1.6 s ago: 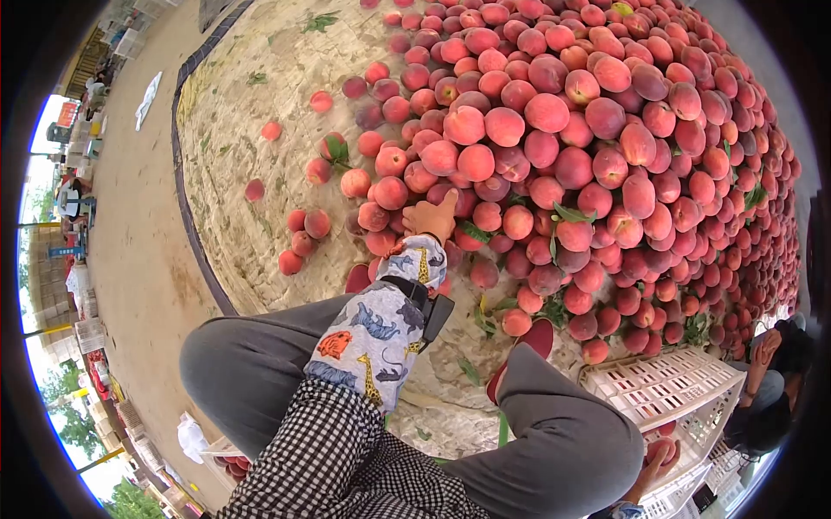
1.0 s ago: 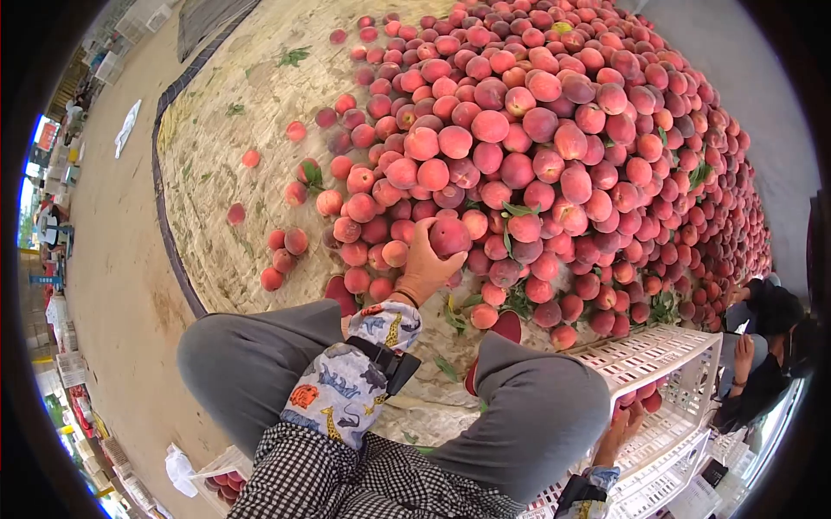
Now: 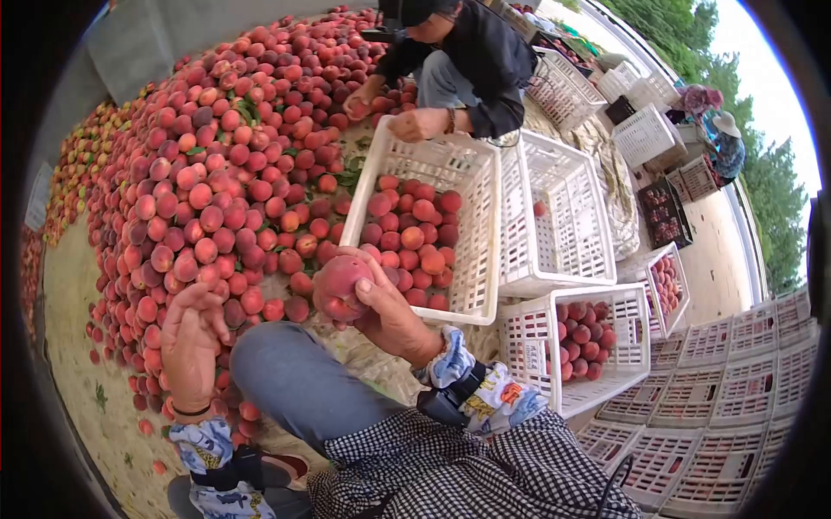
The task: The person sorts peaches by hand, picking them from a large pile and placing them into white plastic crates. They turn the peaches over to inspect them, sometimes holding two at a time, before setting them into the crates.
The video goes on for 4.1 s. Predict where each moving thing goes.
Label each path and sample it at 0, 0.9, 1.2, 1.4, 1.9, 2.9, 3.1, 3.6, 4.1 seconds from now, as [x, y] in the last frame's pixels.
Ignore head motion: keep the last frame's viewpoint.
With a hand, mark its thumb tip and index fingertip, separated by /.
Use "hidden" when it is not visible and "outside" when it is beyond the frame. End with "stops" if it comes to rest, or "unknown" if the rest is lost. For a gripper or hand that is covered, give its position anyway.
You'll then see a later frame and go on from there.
red peach: hidden hidden [244, 430] [244, 430] [244, 430] [209, 419] [146, 398] [229, 250] hidden
red peach: hidden hidden [236, 445] [236, 445] [236, 445] [208, 425] [143, 413] [255, 281] hidden
left hand: [189, 312]/[202, 286] [146, 380]/[147, 369] [125, 497]/[118, 483] unknown
right hand: [364, 282]/[343, 250] [563, 302]/[548, 292] [511, 257]/[494, 245] [479, 247]/[459, 232] [259, 312]/[239, 300] [116, 388]/[115, 388] [105, 367]/[110, 354] [256, 234]/[229, 250] [410, 266]/[406, 268]

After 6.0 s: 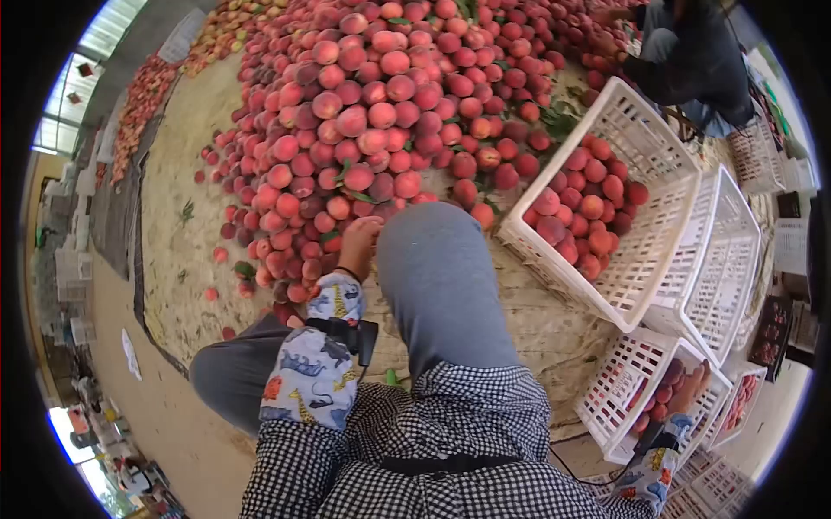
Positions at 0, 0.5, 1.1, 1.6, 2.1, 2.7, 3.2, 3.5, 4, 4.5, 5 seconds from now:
orange-red peach: [341, 285] [341, 285] [341, 285] [341, 285] [341, 285] [344, 283] [336, 279] [320, 277] [313, 287] [282, 246] [490, 235]
orange-red peach: [310, 269] [310, 269] [326, 254] [431, 225] hidden hidden [415, 222] [493, 230] [651, 268] hidden hidden
dark red peach: [356, 251] [356, 251] [356, 251] [356, 251] [364, 261] [358, 272] [322, 270] [298, 272] [288, 283] [249, 260] [513, 283]
yellow-red peach: [403, 257] [403, 257] [403, 257] [403, 257] [403, 257] [402, 262] [411, 196] [495, 190] hidden hidden hidden
left hand: [380, 230]/[382, 225] [347, 283]/[338, 280] [319, 246]/[329, 250] [350, 259]/[337, 246] [367, 262]/[355, 254] [357, 271]/[351, 269] [310, 271]/[326, 266] [282, 275]/[303, 265] [274, 288]/[296, 274] [225, 277]/[249, 235] [494, 313]/[509, 255]
right hand: [703, 369]/[701, 359] [497, 216]/[487, 208] [411, 208]/[406, 207] [426, 207]/[424, 214] [417, 240]/[414, 232] [400, 259]/[395, 249] [406, 195]/[404, 189] [507, 190]/[482, 188] [674, 251]/[653, 244] [642, 243]/[618, 220] [541, 245]/[497, 225]

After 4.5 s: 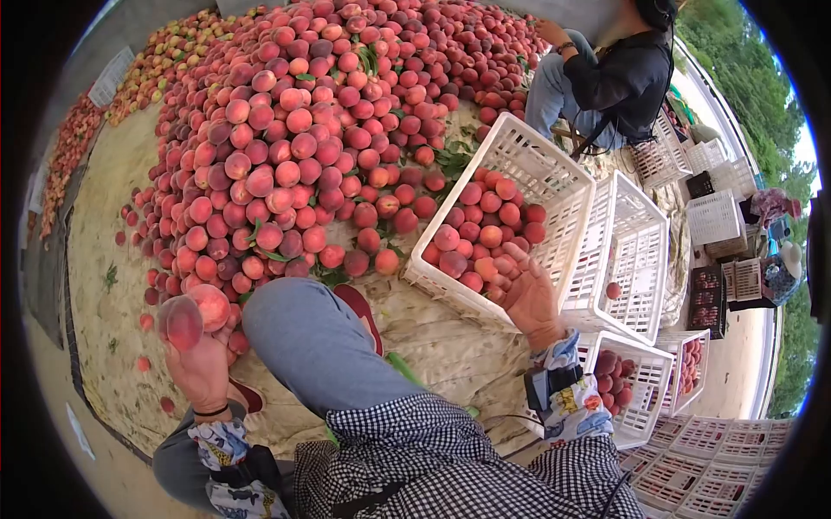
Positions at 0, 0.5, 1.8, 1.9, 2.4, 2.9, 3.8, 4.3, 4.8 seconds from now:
orange-red peach: [208, 308] [388, 278] hidden hidden hidden hidden hidden hidden hidden
dark red peach: [180, 323] [417, 317] hidden hidden hidden hidden hidden hidden hidden
red peach: [302, 290] [302, 290] [302, 290] [302, 290] [302, 290] [289, 304] [287, 294] [326, 254] hidden
dark red peach: [295, 272] [295, 272] [295, 272] [295, 272] [297, 274] [291, 253] [456, 210] hidden hidden
left hand: [162, 340]/[178, 299] [402, 344]/[405, 293] [283, 303]/[285, 304] [280, 293]/[280, 295] [279, 282]/[282, 290] [267, 277]/[285, 275] [276, 282]/[288, 280] [294, 268]/[315, 267] [297, 297]/[303, 295]
right hand: [534, 259]/[509, 243] [436, 279]/[395, 268] [330, 287]/[326, 276] [317, 280]/[319, 269] [288, 268]/[305, 275] [294, 239]/[288, 257] [477, 203]/[483, 186] [315, 263]/[316, 242] [368, 224]/[364, 202]

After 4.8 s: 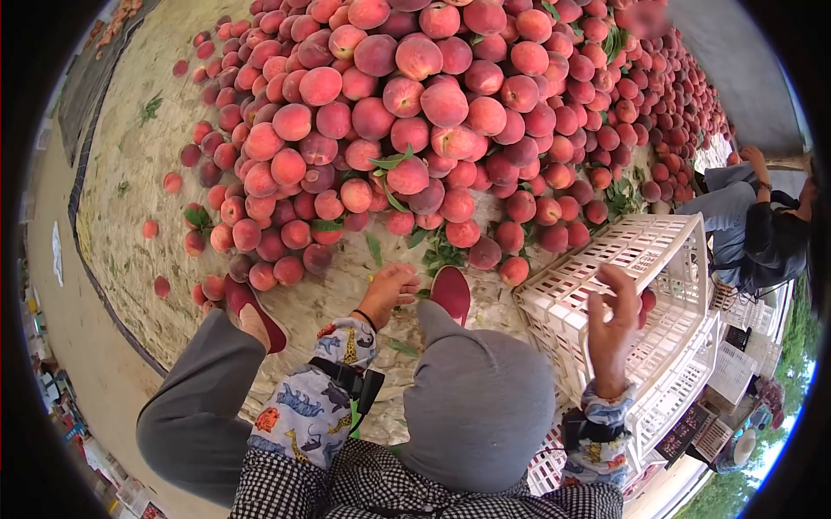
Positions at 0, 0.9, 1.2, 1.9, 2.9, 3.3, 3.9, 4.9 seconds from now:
red peach: [457, 205] [618, 296] hidden hidden hidden hidden hidden hidden
red peach: [399, 221] [399, 221] [399, 221] [399, 221] [399, 221] [396, 220] [367, 247] [363, 258]
red peach: hidden hidden hidden hidden hidden [431, 216] [432, 240] [410, 260]
left hand: [408, 272]/[414, 270] [402, 262]/[410, 264] [409, 267]/[416, 269] [410, 271]/[416, 270] [391, 267]/[392, 263] [401, 227]/[390, 216] [357, 223]/[356, 223] [358, 228]/[358, 227]
right hand: [592, 295]/[606, 269] [647, 314]/[617, 271] [547, 286]/[556, 260] [453, 246]/[470, 213] [580, 299]/[595, 272] [426, 220]/[438, 205] [430, 226]/[426, 225] [391, 240]/[403, 221]

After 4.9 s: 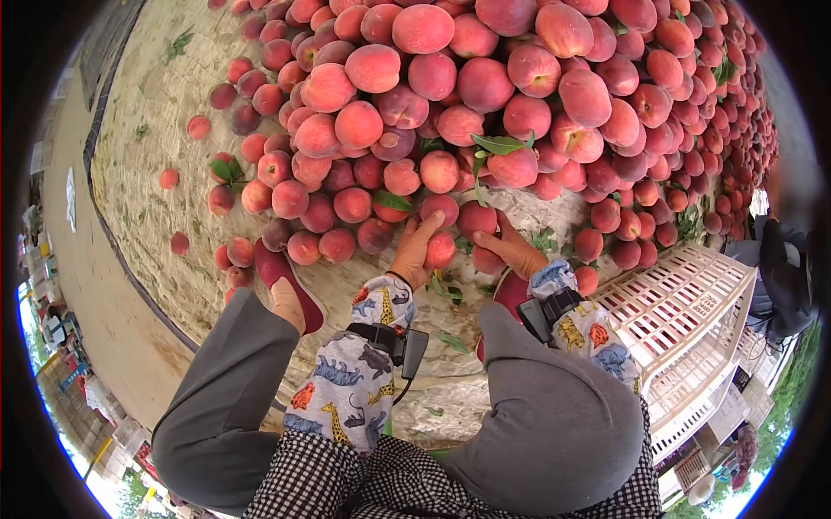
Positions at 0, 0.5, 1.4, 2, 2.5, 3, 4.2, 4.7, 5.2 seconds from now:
red peach: [439, 249] [472, 305] [447, 362] [709, 504] [668, 421] [666, 385] hidden hidden hidden
red peach: [439, 210] [514, 265] [682, 374] hidden hidden hidden hidden hidden hidden
red peach: [490, 257] [553, 274] [676, 402] hidden hidden hidden hidden hidden hidden
dark red peach: [476, 219] [543, 208] [689, 354] [671, 321] stops
large red peach: hidden hidden hidden hidden hidden hidden hidden [676, 369] [680, 402]
red peach: hidden hidden hidden hidden hidden hidden hidden [664, 398] [658, 426]
left hand: [437, 212]/[431, 206] [497, 270]/[498, 230] [434, 319]/[462, 300] [738, 479]/[734, 464] [722, 447]/[720, 433] [724, 445]/[723, 436] [724, 442]/[721, 433] stops
right hand: [476, 233]/[484, 207] [587, 230]/[528, 223] [706, 400]/[695, 372] [666, 418]/[668, 400] [689, 410]/[678, 391] [678, 370]/[672, 360] [633, 342]/[644, 328] [687, 378]/[667, 365] [691, 411]/[672, 397]

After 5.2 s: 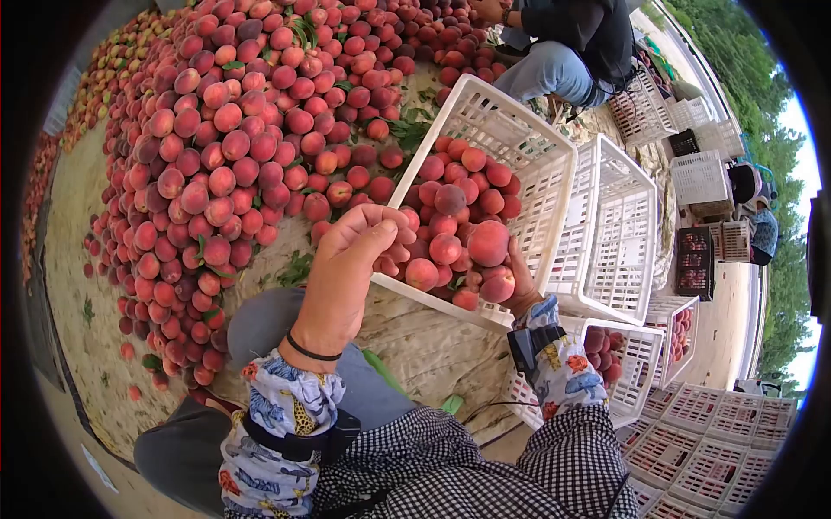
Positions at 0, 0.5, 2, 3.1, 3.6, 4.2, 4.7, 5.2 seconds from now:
large red peach: [488, 243] [575, 253] hidden hidden hidden hidden hidden hidden
red peach: [496, 284] [564, 290] hidden hidden hidden hidden hidden hidden
left hand: [388, 226]/[404, 222] [377, 236]/[392, 233] [419, 229]/[430, 230] [253, 359]/[286, 329] unknown
right hand: [519, 233]/[472, 248] [597, 256]/[563, 246] [482, 270]/[484, 257] [437, 311]/[446, 302] [435, 314]/[448, 305] [458, 270]/[458, 261] [450, 206]/[466, 178] [446, 200]/[459, 191]

